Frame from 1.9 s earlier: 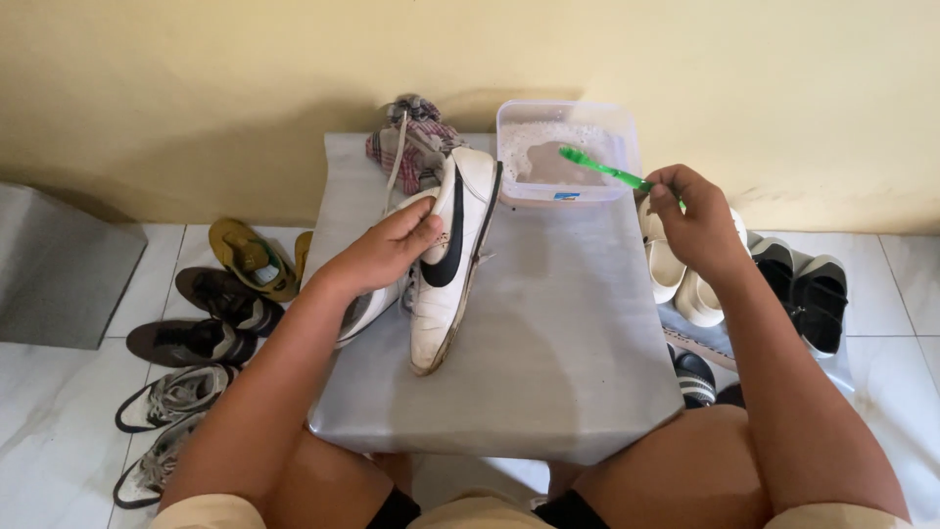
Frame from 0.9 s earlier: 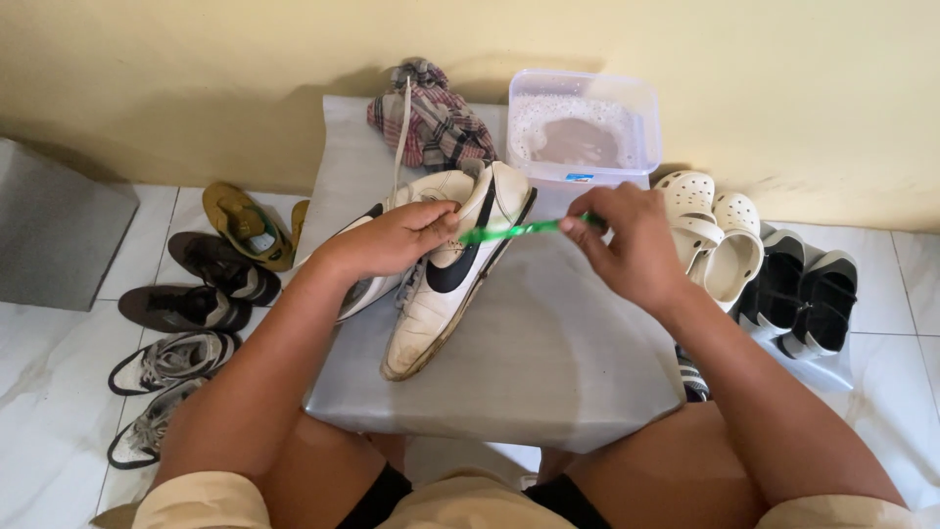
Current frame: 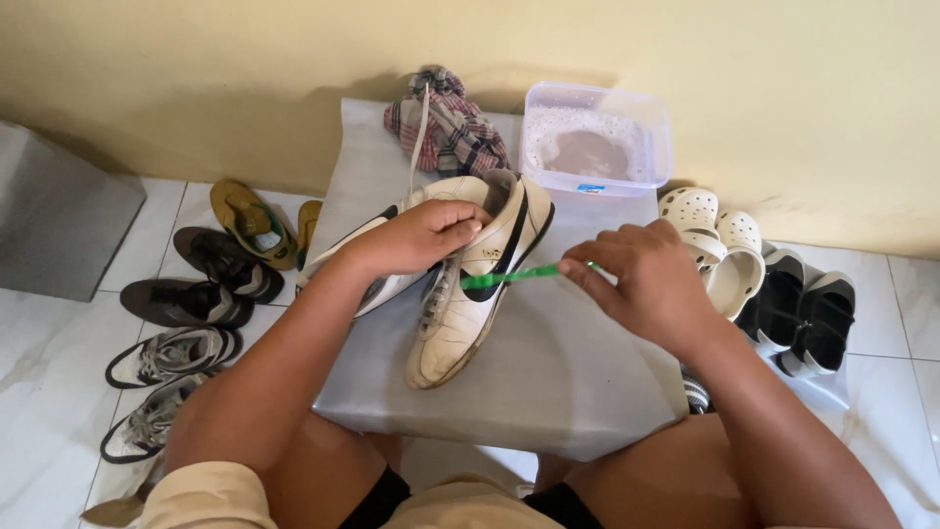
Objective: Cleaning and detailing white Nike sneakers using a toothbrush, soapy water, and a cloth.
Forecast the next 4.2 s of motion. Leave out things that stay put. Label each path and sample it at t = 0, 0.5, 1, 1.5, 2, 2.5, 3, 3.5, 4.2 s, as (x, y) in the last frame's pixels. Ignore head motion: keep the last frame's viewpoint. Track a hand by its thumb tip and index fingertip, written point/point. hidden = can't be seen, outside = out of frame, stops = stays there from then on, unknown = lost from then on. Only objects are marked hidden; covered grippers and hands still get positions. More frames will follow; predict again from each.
green toothbrush: (530, 273) (559, 236) (555, 250) (550, 263) (554, 239) (528, 263) (520, 269) (553, 237) (553, 260)
right hand: (564, 262)/(572, 265) (599, 234)/(598, 237) (592, 242)/(595, 249) (585, 251)/(589, 257) (592, 236)/(596, 239) (561, 255)/(568, 258) (553, 261)/(563, 263) (591, 234)/(593, 237) (589, 249)/(588, 252)

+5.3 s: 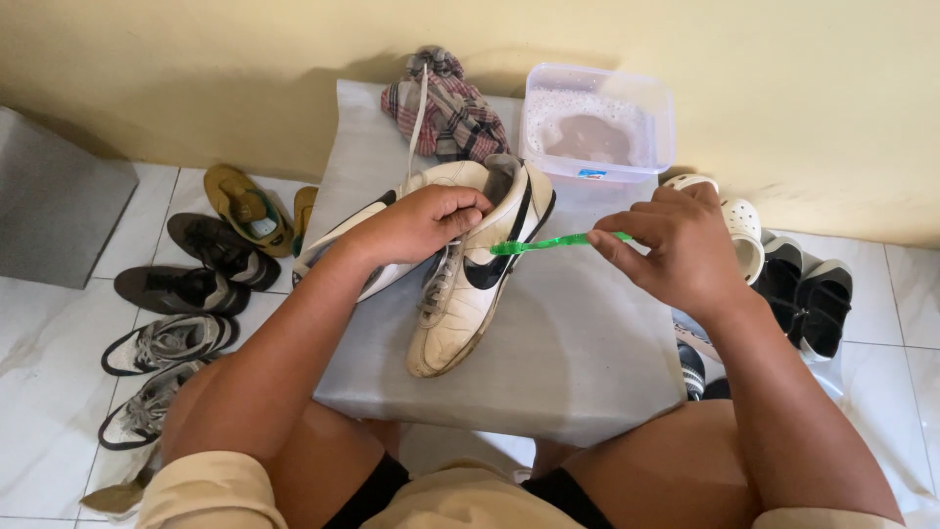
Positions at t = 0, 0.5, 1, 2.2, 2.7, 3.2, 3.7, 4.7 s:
green toothbrush: (560, 242) (571, 227) (568, 228) (566, 227) (558, 237) (554, 249) (564, 222) (568, 230)

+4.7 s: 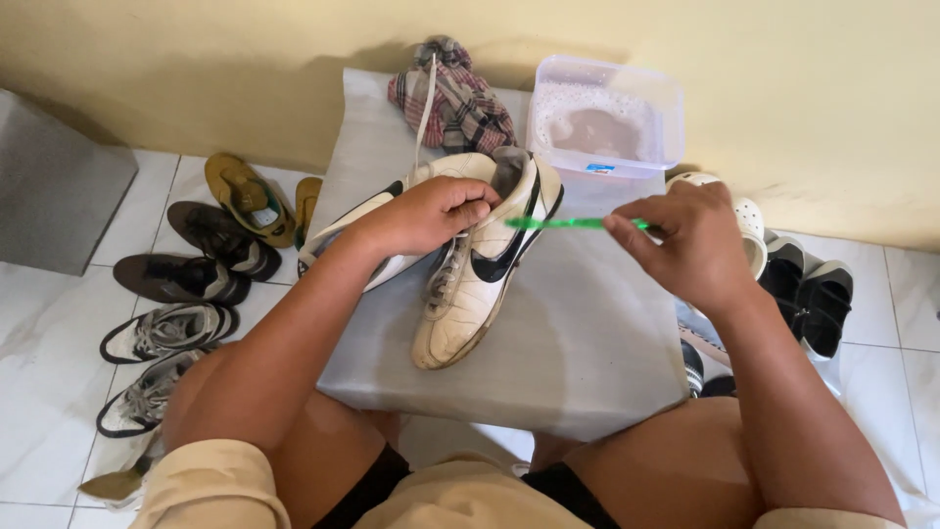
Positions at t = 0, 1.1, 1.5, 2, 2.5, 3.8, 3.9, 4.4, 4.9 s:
green toothbrush: (576, 223) (573, 212) (581, 200) (569, 240) (653, 147) (616, 176) (622, 168) (561, 240) (568, 239)
right hand: (614, 219)/(614, 225) (610, 212)/(609, 213) (616, 205)/(615, 210) (602, 233)/(598, 236) (659, 182)/(661, 160) (664, 207)/(640, 187) (673, 201)/(650, 184) (598, 242)/(597, 256) (603, 237)/(600, 257)

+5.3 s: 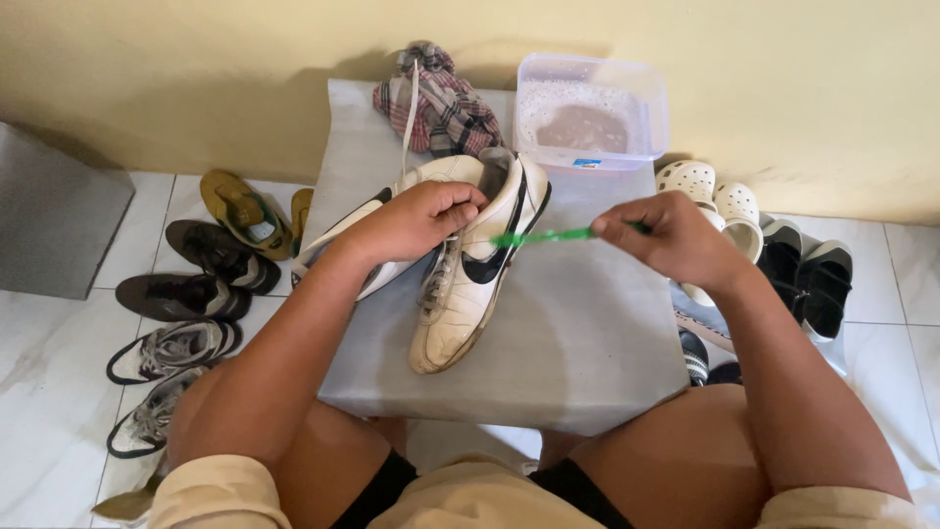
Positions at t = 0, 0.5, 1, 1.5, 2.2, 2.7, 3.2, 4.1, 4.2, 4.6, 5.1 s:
white Nike sneaker with black swoosh: (477, 262) (478, 262) (477, 261) (479, 262) (474, 262) (469, 263) (460, 260) stops
green toothbrush: (566, 235) (574, 209) (532, 249) (564, 209) (561, 201) (566, 208) (576, 185) (579, 208) (576, 208) (580, 196) (560, 226)
left hand: (477, 204)/(482, 222) (476, 204)/(479, 222) (477, 204)/(484, 220) (476, 204)/(477, 222) (482, 214)/(487, 224) (472, 215)/(479, 224) (455, 210)/(472, 218) stops
right hand: (601, 231)/(593, 245) (614, 215)/(607, 213) (562, 240)/(557, 246) (608, 213)/(598, 214) (599, 200)/(589, 220) (599, 205)/(592, 224) (610, 186)/(600, 204) (608, 203)/(608, 223) (605, 202)/(605, 220) (612, 192)/(611, 213) (587, 220)/(589, 237)

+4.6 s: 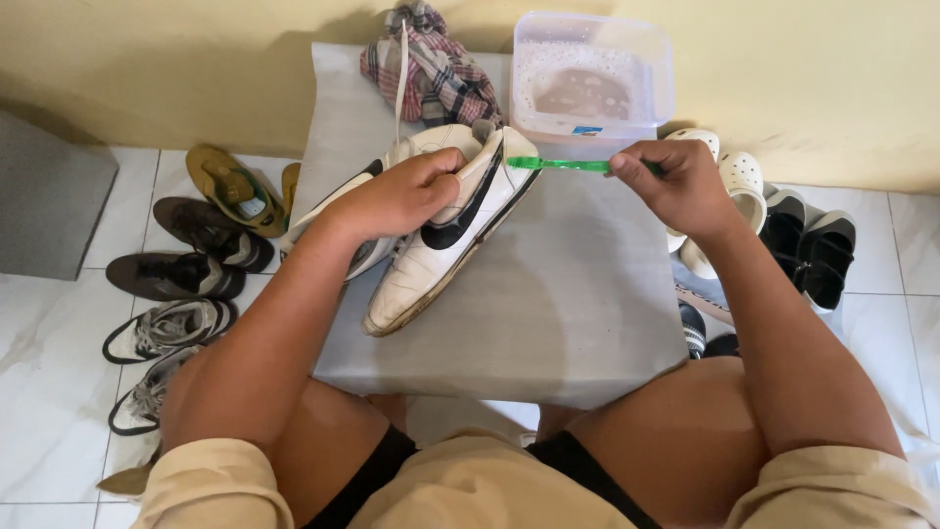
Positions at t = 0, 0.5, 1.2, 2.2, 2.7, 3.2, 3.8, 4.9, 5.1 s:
green toothbrush: (580, 165) (559, 197) (585, 156) (586, 162) (576, 168) (565, 170) (594, 158) (639, 110) (649, 114)
right hand: (614, 160)/(613, 182) (587, 190)/(590, 208) (617, 159)/(616, 176) (620, 160)/(615, 185) (610, 164)/(607, 187) (600, 165)/(601, 189) (628, 156)/(625, 180) (684, 109)/(660, 112) (678, 109)/(660, 115)

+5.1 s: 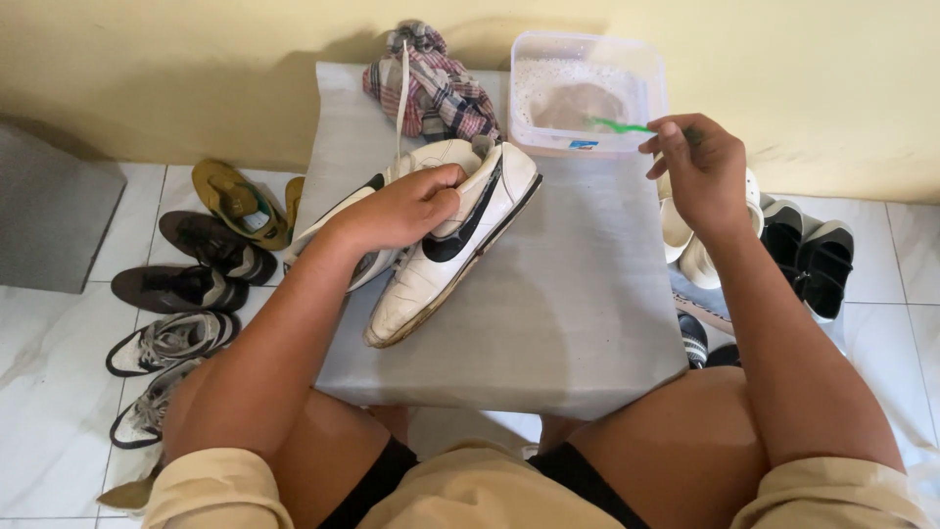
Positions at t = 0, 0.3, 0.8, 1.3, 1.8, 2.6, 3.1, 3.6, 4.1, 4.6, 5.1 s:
green toothbrush: (640, 128) (626, 123) (628, 133) (541, 221) (529, 222) (519, 236) (540, 202) (528, 224) (531, 214) (543, 203) (532, 208)
right hand: (669, 123)/(652, 129) (697, 118)/(665, 130) (640, 182)/(619, 162) (561, 216)/(580, 214) (551, 212)/(569, 213) (537, 224)/(552, 217) (567, 190)/(579, 190) (549, 210)/(565, 208) (550, 203)/(567, 198) (564, 190)/(583, 187) (554, 198)/(573, 193)

